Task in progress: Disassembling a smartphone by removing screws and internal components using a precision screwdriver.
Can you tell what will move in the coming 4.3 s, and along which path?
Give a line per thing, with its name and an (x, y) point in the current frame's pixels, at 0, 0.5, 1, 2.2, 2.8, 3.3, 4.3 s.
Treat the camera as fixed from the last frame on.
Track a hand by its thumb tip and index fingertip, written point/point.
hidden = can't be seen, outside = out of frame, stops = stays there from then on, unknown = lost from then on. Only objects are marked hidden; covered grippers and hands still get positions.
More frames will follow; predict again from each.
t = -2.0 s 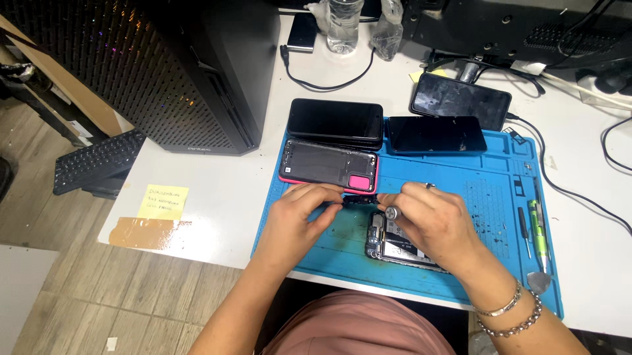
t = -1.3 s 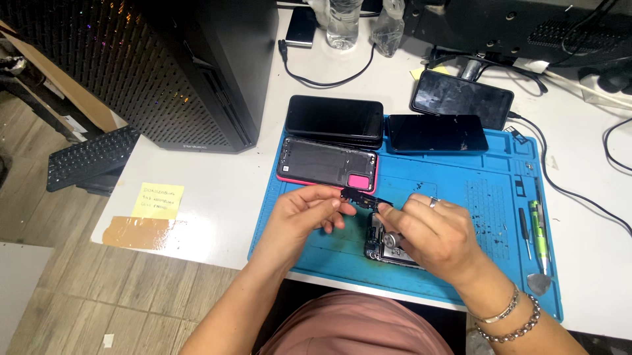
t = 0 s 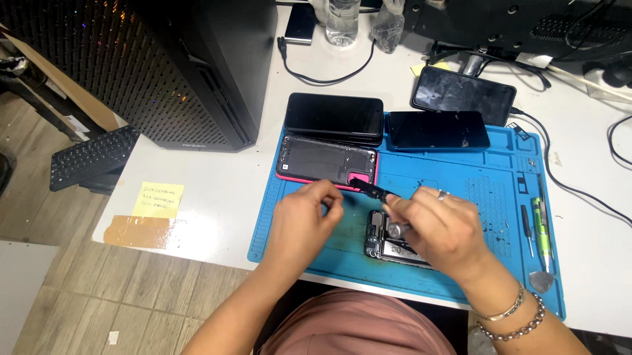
small black speaker module: (371, 190) (365, 200) (354, 207) (352, 201) (362, 199) (401, 175) (399, 170)
silver precision screwdriver: (397, 231) (422, 197) (396, 212) (381, 205) (405, 201) (430, 172) (491, 224)
opened smartphone with exposed battery: (405, 247) (405, 247) (405, 247) (405, 247) (405, 247) (405, 247) (429, 257)
left hand: (335, 206)/(338, 202) (346, 207)/(352, 192) (353, 213)/(361, 202) (341, 203)/(346, 198) (348, 209)/(346, 190) (332, 197)/(337, 192) (369, 269)/(383, 212)
right hand: (387, 201)/(398, 207) (389, 198)/(390, 199) (376, 215)/(382, 211) (385, 205)/(373, 195) (378, 211)/(378, 189) (417, 184)/(436, 184) (484, 237)/(526, 183)

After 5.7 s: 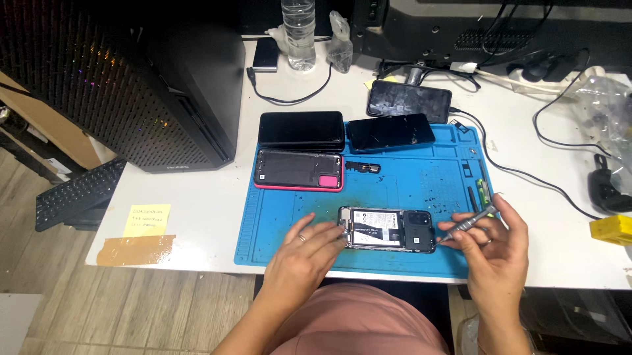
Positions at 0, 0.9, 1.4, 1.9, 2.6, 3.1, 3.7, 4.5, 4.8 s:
silver precision screwdriver: (467, 223) (432, 178) (428, 183) (418, 187) (423, 185) stops
left hand: (342, 250)/(347, 242) (402, 254)/(401, 216) stops
right hand: (457, 234)/(495, 197) (421, 191)/(443, 157) (417, 195)/(440, 162) (420, 201)/(424, 167) (410, 200)/(432, 163) (412, 199)/(429, 162) (419, 199)/(430, 161) (426, 201)/(429, 163) (417, 200)/(431, 162)

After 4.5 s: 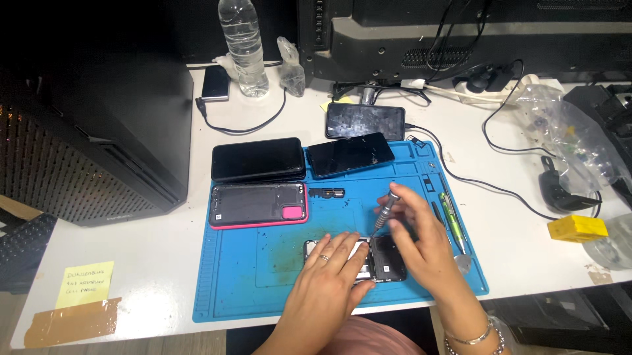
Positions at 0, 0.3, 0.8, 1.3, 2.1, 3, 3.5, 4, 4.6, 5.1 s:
silver precision screwdriver: (384, 212) (386, 210) (385, 209) (384, 210) (390, 211) (387, 214) (383, 218) (385, 216) (409, 205) (422, 211)
right hand: (392, 226)/(390, 188) (382, 227)/(391, 187) (378, 228)/(391, 186) (384, 225)/(390, 185) (386, 225)/(403, 186) (386, 227)/(396, 189) (387, 232)/(388, 198) (390, 227)/(391, 194) (400, 220)/(421, 182) (412, 226)/(435, 189)

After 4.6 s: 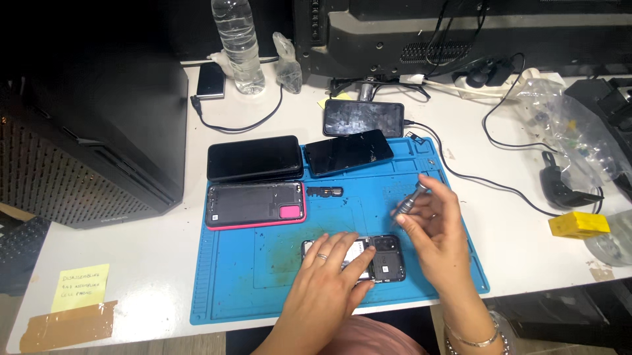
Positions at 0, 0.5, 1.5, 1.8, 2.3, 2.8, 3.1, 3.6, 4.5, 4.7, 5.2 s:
silver precision screwdriver: (408, 203) (421, 209) (416, 231) stops
right hand: (399, 218)/(420, 180) (411, 224)/(434, 186) (403, 248)/(426, 213) (417, 245)/(420, 211) (416, 243)/(423, 205) (416, 246)/(424, 208) (417, 245)/(428, 207) (402, 252)/(427, 212) (418, 250)/(427, 215) (402, 247)/(431, 210) (413, 247)/(430, 210)

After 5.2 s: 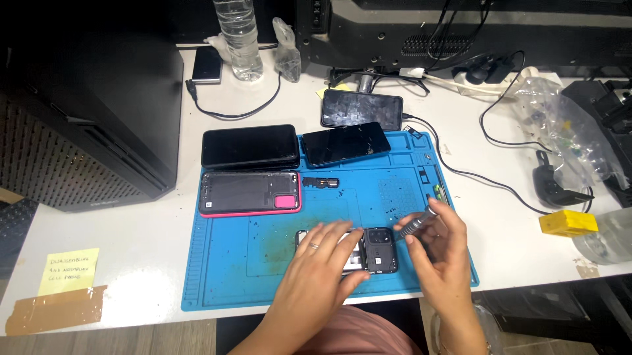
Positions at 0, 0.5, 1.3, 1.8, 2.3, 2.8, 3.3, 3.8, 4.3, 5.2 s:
silver precision screwdriver: (414, 226) (416, 224) (414, 222) (416, 223) (413, 223) (416, 225) (415, 226) (431, 221) (432, 218) (430, 226)
left hand: (368, 275)/(362, 233) (357, 259)/(364, 288) (375, 274)/(384, 256) stops
right hand: (410, 239)/(428, 203) (403, 242)/(429, 201) (409, 238)/(427, 200) (399, 239)/(432, 197) (402, 239)/(426, 201) (415, 238)/(433, 204) (413, 240)/(433, 204) (419, 231)/(459, 207) (420, 226)/(459, 204) (412, 230)/(447, 203)

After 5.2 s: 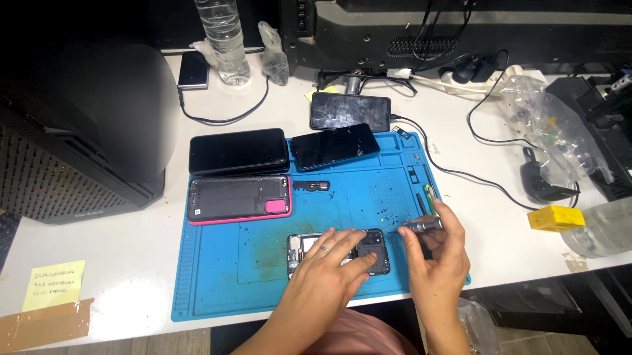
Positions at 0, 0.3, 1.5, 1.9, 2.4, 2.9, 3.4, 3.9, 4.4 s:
silver precision screwdriver: (420, 226) (421, 225) (421, 227) (422, 223) (417, 222) (417, 223) (436, 223) (424, 235) (415, 241)
left hand: (366, 276)/(375, 257) (367, 275)/(375, 256) (366, 276)/(375, 257) (366, 276)/(374, 257) (360, 281)/(372, 260) (398, 273)/(382, 231) (380, 254)/(371, 213) (372, 282)/(369, 240) (371, 282)/(368, 240)
right hand: (402, 230)/(435, 203) (405, 229)/(436, 200) (407, 229)/(442, 200) (408, 227)/(444, 195) (404, 227)/(437, 197) (402, 224)/(429, 206) (428, 228)/(473, 198) (415, 241)/(440, 208) (407, 247)/(425, 215)

